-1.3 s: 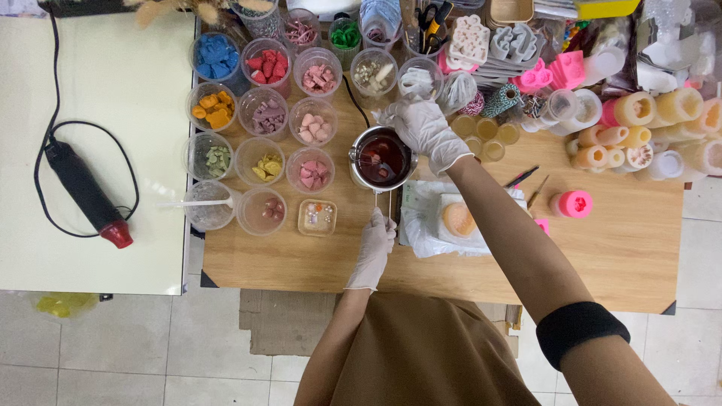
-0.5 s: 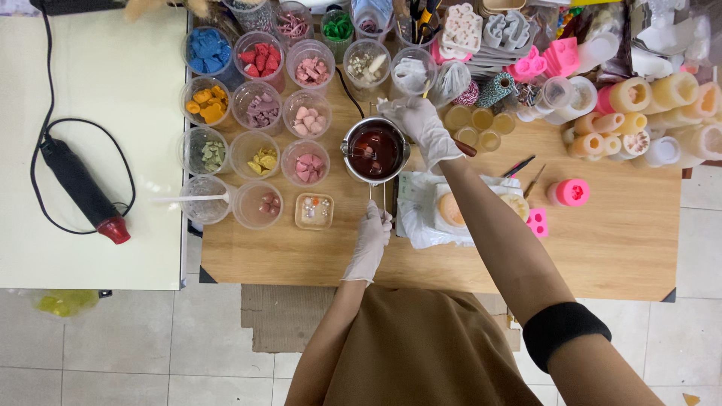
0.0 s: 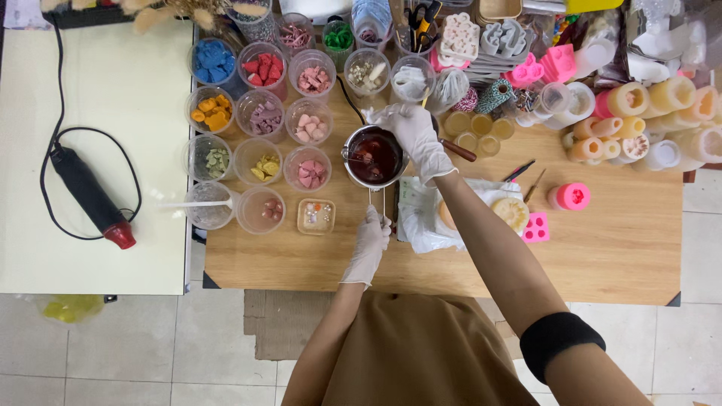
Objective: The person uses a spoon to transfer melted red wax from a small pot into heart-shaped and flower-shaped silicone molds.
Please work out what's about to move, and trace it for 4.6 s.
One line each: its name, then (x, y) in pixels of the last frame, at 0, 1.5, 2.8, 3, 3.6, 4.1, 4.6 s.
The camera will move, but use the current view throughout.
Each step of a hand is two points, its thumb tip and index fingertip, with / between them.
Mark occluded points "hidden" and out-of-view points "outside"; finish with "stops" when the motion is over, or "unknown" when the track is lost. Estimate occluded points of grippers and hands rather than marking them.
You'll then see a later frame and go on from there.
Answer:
white paper tissue: hidden (420, 211) (575, 254) (585, 243) (555, 129) (518, 129) (521, 130)
left hand: (369, 205)/(385, 224) (406, 215)/(411, 218) (563, 264)/(555, 243) (571, 258)/(570, 253) (543, 249)/(539, 260) (494, 251)/(497, 260) (488, 248)/(491, 256)
right hand: (391, 120)/(384, 118) (441, 203)/(430, 196) (608, 255)/(594, 250) (617, 240)/(604, 236) (553, 138)/(561, 131) (505, 150)/(509, 131) (515, 147)/(519, 124)

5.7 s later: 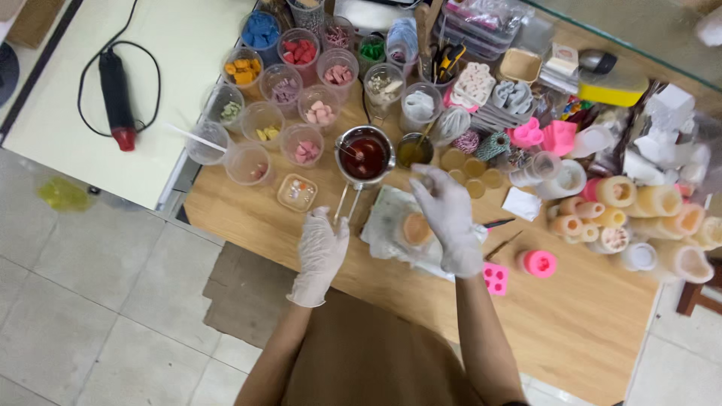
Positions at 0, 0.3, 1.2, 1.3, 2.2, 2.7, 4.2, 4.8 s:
steel melting pot with wire handle: (364, 155) (364, 155) (381, 158) (380, 159) (391, 266) (392, 316) (373, 193) (372, 155)
small metal spoon: (351, 152) (360, 149) (380, 150) (381, 151) (400, 242) (404, 286) (375, 206) (372, 178)
left hand: (343, 219)/(325, 208) (330, 229)/(321, 221) (369, 198)/(385, 212) (365, 197)/(379, 217) (336, 299)/(342, 336) (332, 344)/(334, 378) (335, 223)/(341, 254) (340, 188)/(345, 215)
right hand: (414, 187)/(417, 170) (359, 155)/(365, 143) (387, 161)/(388, 151) (387, 158)/(387, 146) (430, 264)/(433, 260) (433, 302)/(437, 301) (410, 205)/(408, 198) (387, 202)/(387, 188)

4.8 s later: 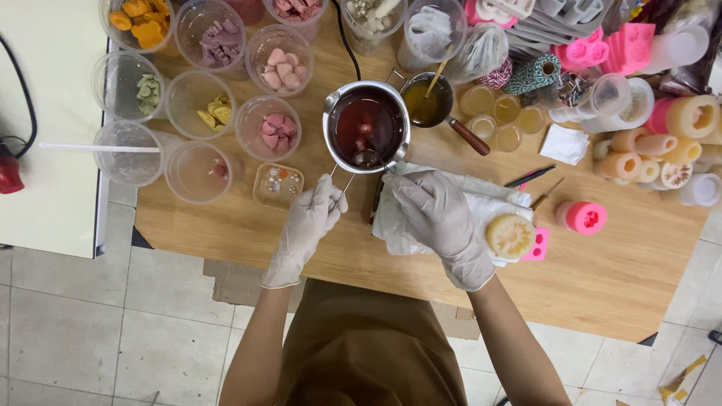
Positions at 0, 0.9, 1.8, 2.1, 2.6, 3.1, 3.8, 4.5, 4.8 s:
small metal spoon: (370, 159) (365, 156) (367, 160) (364, 153) (367, 149) (403, 144) (475, 97) (480, 84) (444, 113)
white paper tissue: (564, 144) (564, 144) (564, 144) (564, 144) (564, 144) (564, 144) (582, 151) (590, 145) (513, 158)
left hand: (328, 176)/(340, 209) (325, 172)/(340, 203) (324, 172)/(338, 204) (326, 172)/(340, 203) (324, 180)/(341, 198) (407, 246)/(401, 238) (556, 158)/(554, 155) (580, 156)/(578, 155) (542, 226)/(539, 222)
right hand: (398, 195)/(398, 181) (404, 205)/(370, 183) (402, 204)/(370, 187) (397, 179)/(390, 162) (412, 148)/(408, 136) (447, 129)/(441, 117) (499, 49)/(492, 42) (522, 33)/(511, 18) (512, 67)/(498, 51)

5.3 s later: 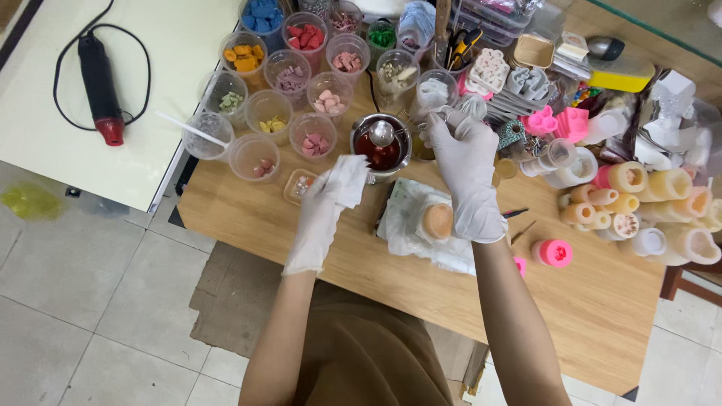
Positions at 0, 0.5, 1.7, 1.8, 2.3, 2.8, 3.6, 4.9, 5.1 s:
small metal spoon: (386, 133) (368, 147) (385, 157) (385, 162) hidden hidden hidden hidden hidden
white paper tissue: (349, 180) (362, 169) (314, 203) (323, 205) (352, 227) (330, 236) (323, 240) (311, 221) (308, 220)
left hand: (338, 182)/(340, 169) (344, 174)/(351, 159) (290, 213)/(300, 194) (299, 213)/(307, 195) (339, 232)/(345, 209) (330, 238)/(339, 228) (323, 246)/(332, 236) (296, 227)/(307, 226) (292, 230)/(303, 228)
right hand: (432, 117)/(428, 112) (382, 176)/(382, 165) (394, 168)/(407, 153) (388, 183)/(399, 164) (368, 232)/(369, 219) (332, 261)/(331, 251) (325, 268)/(318, 258) (321, 234)/(321, 224) (308, 238)/(309, 224)

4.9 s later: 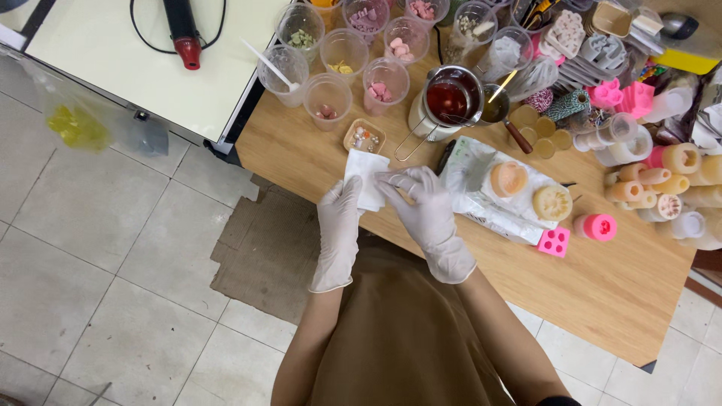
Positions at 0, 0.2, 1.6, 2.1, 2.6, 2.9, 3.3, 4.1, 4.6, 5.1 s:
small metal spoon: hidden hidden (444, 100) (470, 121) stops
white paper tissue: (365, 178) (364, 175) (321, 191) (433, 203) (465, 233) (495, 239) (652, 186) (594, 176) stops
left hand: (356, 179)/(365, 180) (356, 179)/(363, 180) (311, 190)/(319, 186) (403, 198)/(414, 196) (444, 218)/(447, 214) (458, 222)/(463, 208) (387, 220)/(392, 213) (504, 258)/(509, 250) (503, 249)/(505, 243) (478, 237)/(480, 229)
right hand: (389, 184)/(392, 173) (373, 188)/(377, 174) (395, 116)/(402, 121) (458, 204)/(463, 181) (487, 231)/(487, 215) (514, 235)/(511, 224) (648, 191)/(652, 192) (571, 181)/(578, 174) (514, 157)/(526, 149) (502, 157)/(511, 155)

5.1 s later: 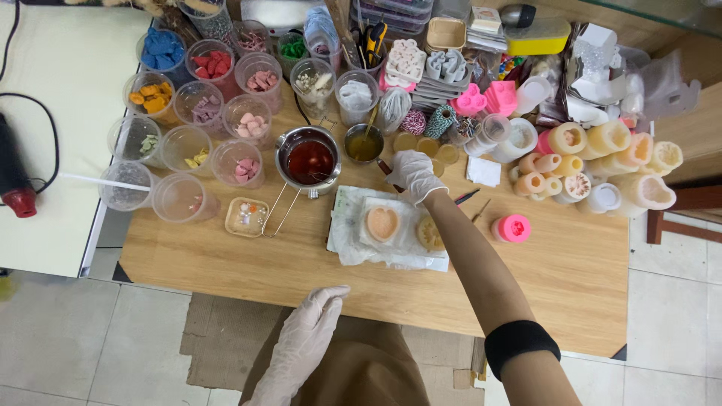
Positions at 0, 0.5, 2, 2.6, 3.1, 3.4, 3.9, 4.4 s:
steel melting pot with wire handle: (308, 158) (308, 158) (307, 148) (367, 209) (416, 270) (398, 269) (205, 269) (156, 279)
small metal spoon: (319, 176) (319, 176) (307, 160) (354, 205) (417, 285) (386, 299) (236, 261) (236, 261)
left hand: (337, 305)/(345, 290) (451, 340)/(442, 289) (289, 184)/(303, 206) (323, 253)/(325, 286) (365, 308)/(364, 338) (347, 310)/(352, 343) (190, 330)/(219, 352) (147, 344)/(177, 361)
right hand: (389, 179)/(399, 174) (524, 188)/(484, 143) (318, 137)/(317, 129) (411, 198)/(410, 188) (461, 272)/(459, 263) (428, 279)/(431, 261) (322, 225)/(310, 224) (339, 180)/(317, 186)

